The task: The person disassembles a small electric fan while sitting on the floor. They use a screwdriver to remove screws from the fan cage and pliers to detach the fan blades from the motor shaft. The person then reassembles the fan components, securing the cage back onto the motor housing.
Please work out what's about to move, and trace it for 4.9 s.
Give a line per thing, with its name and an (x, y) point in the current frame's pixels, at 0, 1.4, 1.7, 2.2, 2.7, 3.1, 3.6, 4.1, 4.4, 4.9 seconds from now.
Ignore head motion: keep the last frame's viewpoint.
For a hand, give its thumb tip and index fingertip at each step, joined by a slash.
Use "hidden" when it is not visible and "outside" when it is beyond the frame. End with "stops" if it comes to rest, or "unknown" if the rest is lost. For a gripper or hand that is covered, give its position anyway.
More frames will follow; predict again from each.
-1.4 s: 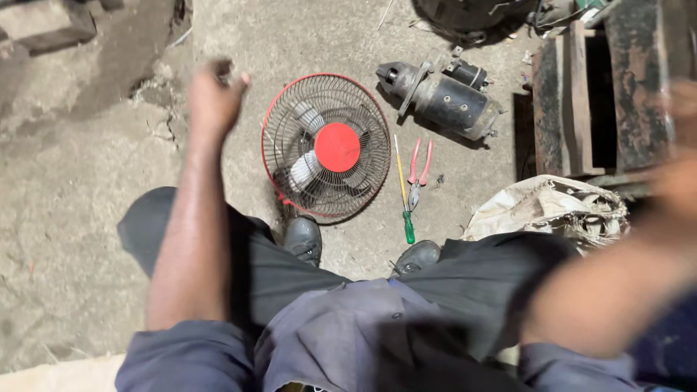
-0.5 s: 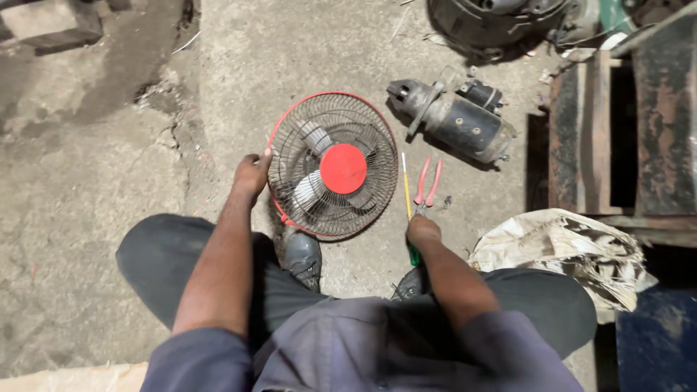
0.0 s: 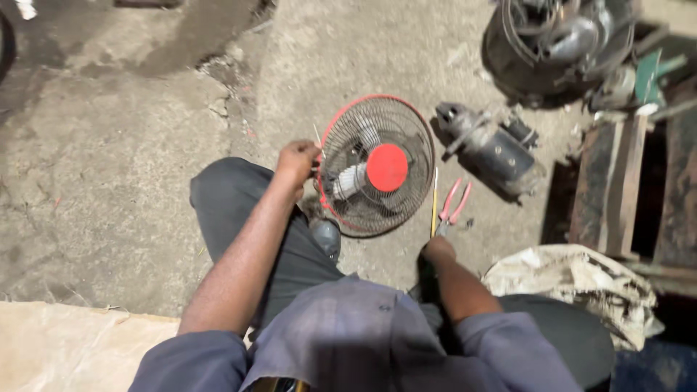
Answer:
fan body with grey blades, motor and rear cage: (374, 167) (388, 170) (392, 179) (413, 195) (447, 187) (458, 195) (461, 178) (464, 181) (464, 184) (471, 194)
front fan grille with red rim and cap: (381, 166) (399, 166) (405, 176) (444, 206) (457, 211) (455, 216) (462, 202) (461, 205) (466, 204) (477, 219)
screwdriver with green handle and yellow shaft: (433, 220) (327, 145) (327, 154) (406, 117) (489, 140) (469, 121) (407, 153) (406, 159) (424, 170) (435, 180)
left hand: (320, 148)/(319, 146) (348, 153)/(336, 146) (351, 155)/(336, 167) (402, 163)/(380, 123) (473, 172)/(464, 140) (463, 154)/(459, 138) (409, 200)/(397, 144) (395, 206)/(392, 158) (398, 217)/(395, 168) (405, 217)/(408, 185)
right hand: (427, 245)/(433, 243) (400, 223)/(416, 205) (407, 219)/(425, 204) (384, 236)/(378, 236) (498, 199)/(518, 186) (484, 183)/(495, 177) (520, 173)/(520, 177) (539, 184)/(525, 176) (533, 184)/(520, 172) (545, 189)/(532, 175)

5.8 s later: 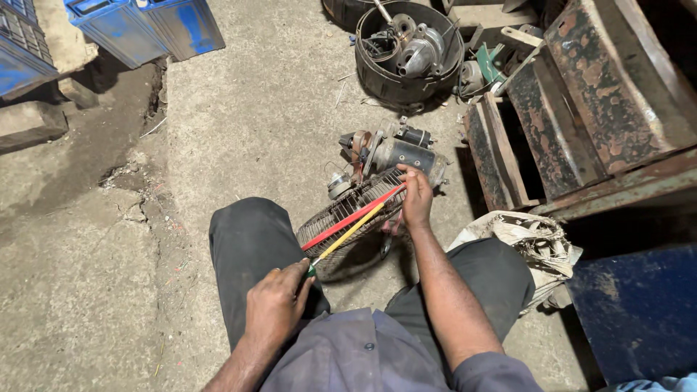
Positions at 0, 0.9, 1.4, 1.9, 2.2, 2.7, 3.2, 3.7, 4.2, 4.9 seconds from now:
fan body with grey blades, motor and rear cage: (348, 207) (335, 204) stops
front fan grille with red rim and cap: (356, 223) (343, 220) stops
screwdriver with green handle and yellow shaft: (338, 243) (296, 243) (300, 252) (298, 254) (287, 249) (292, 257) stops
left hand: (311, 280)/(306, 260) (266, 264)/(258, 271) (266, 282)/(261, 299) (266, 287)/(254, 283) (252, 277)/(236, 277) (259, 286)/(245, 291) (260, 282)/(247, 289) (266, 289)/(251, 292) (265, 291)/(243, 290) (258, 280)/(245, 291)
right hand: (413, 172)/(401, 170) (375, 190)/(372, 186) (371, 196)/(368, 191) (368, 198)/(364, 191) stops

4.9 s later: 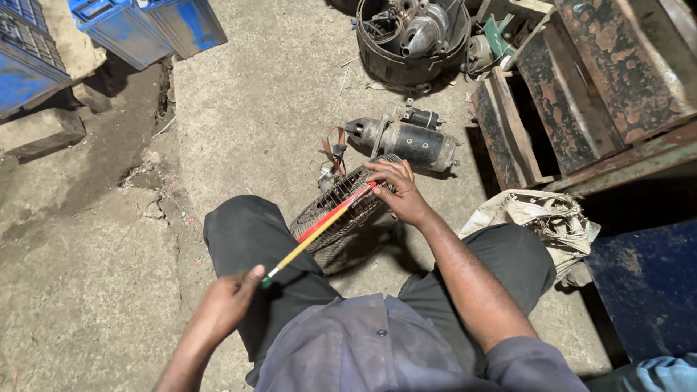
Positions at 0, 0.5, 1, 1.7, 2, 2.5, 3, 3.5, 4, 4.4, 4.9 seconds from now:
left hand: (268, 274)/(257, 286) (264, 277)/(250, 281) (267, 279)/(253, 282) (263, 281)/(240, 278) (267, 283)/(249, 278) (274, 291)/(251, 280) (274, 288)/(248, 275) (273, 289)/(249, 278) (270, 288)/(245, 283) (276, 294)/(254, 287) (275, 292)/(248, 287)

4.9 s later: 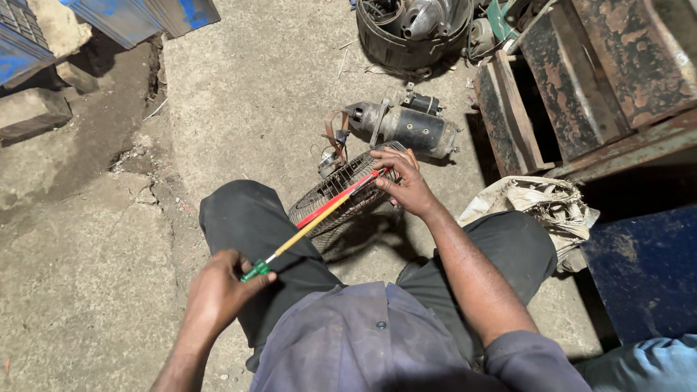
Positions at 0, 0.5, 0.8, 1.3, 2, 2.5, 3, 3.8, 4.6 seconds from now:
fan body with grey blades, motor and rear cage: (341, 183) (341, 183) (341, 182) (332, 184) (330, 183) (327, 181) (320, 179) (331, 185) (331, 196)
front fan grille with red rim and cap: (348, 198) (349, 197) (349, 198) (337, 203) (350, 187) (345, 181) (335, 190) (343, 198) (345, 205)
screwdriver with green handle and yellow shaft: (300, 234) (286, 232) (291, 241) (402, 149) (454, 221) (445, 234) (442, 206) stops
left hand: (274, 278)/(247, 273) (260, 265)/(237, 266) (261, 277)/(243, 289) (388, 201)/(368, 190) (358, 187)/(350, 164) (342, 186)/(336, 166) (339, 188)/(332, 168) (334, 174)/(323, 160) (350, 173)/(327, 162)
right hand: (375, 184)/(376, 169) (375, 184)/(377, 170) (375, 185)/(374, 167) (397, 161)/(380, 169) (444, 231)/(452, 229) (440, 212)/(444, 208) (350, 186)/(344, 158) (363, 189)/(357, 168) (385, 190)/(358, 171)

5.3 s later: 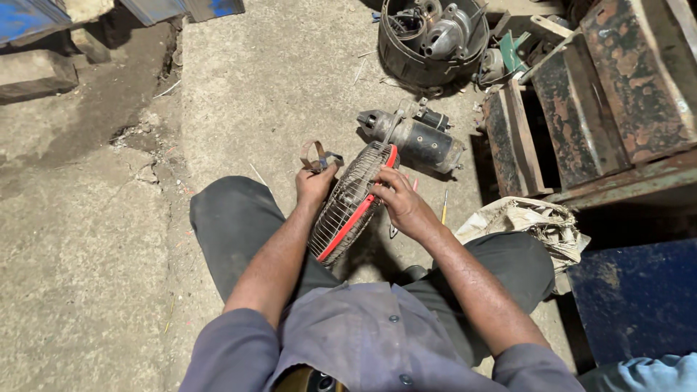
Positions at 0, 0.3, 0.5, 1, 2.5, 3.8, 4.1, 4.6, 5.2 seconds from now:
fan body with grey blades, motor and rear cage: (342, 199) (343, 198) (342, 193) (341, 194) (305, 141) (311, 188) (320, 183) (328, 191) (330, 198)
front fan grille with red rim and cap: (363, 209) (364, 208) (360, 203) (355, 201) (462, 59) (427, 45) stops
left hand: (334, 165)/(330, 167) (330, 166)/(327, 174) (327, 163)/(322, 168) (350, 177)/(343, 174) (247, 129)/(264, 125) (254, 179)/(265, 172) (265, 170)/(274, 169) (278, 169)/(283, 178) (291, 173)/(297, 184)
right hand: (386, 201)/(372, 191) (387, 205)/(376, 195) (390, 205)/(380, 197) (408, 160)/(394, 160) (469, 141)/(470, 133) (373, 162)/(366, 165) (370, 175)/(371, 170) (376, 182)/(367, 173) (348, 196)/(347, 197)

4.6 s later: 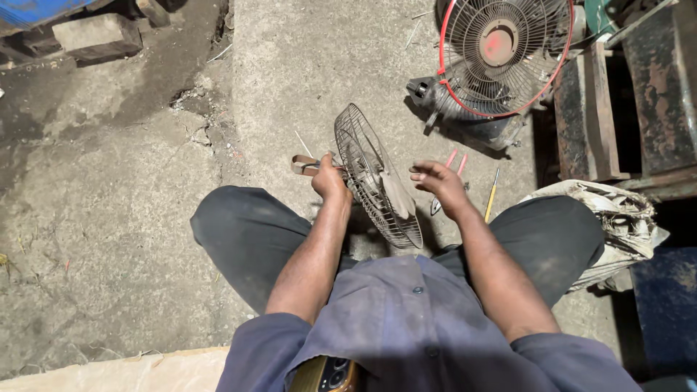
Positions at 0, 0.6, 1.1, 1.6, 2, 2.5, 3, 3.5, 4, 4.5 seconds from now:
fan body with grey blades, motor and rear cage: (374, 181) (376, 188) (372, 194) (372, 190) (377, 190) (387, 187) (394, 162) (394, 162) (400, 174) (401, 176)
screwdriver with green handle and yellow shaft: (489, 207) (489, 207) (489, 207) (489, 207) (482, 212) (483, 204) (489, 100) (305, 140) (389, 150) (403, 148)
left hand: (326, 154)/(331, 162) (338, 159)/(344, 170) (331, 159)/(338, 172) (333, 167)/(330, 168) (335, 173)/(343, 180) (338, 176)/(346, 182) (410, 197)/(411, 158) (245, 160)/(161, 127) (350, 177)/(312, 114) (366, 173)/(341, 109)
right hand: (425, 176)/(416, 165) (394, 188)/(391, 186) (386, 212)/(379, 192) (423, 205)/(426, 202) (473, 221)/(481, 218) (469, 217)/(479, 215) (452, 149)/(446, 148) (422, 180)/(422, 164) (383, 210)/(388, 184) (380, 202)/(388, 186)

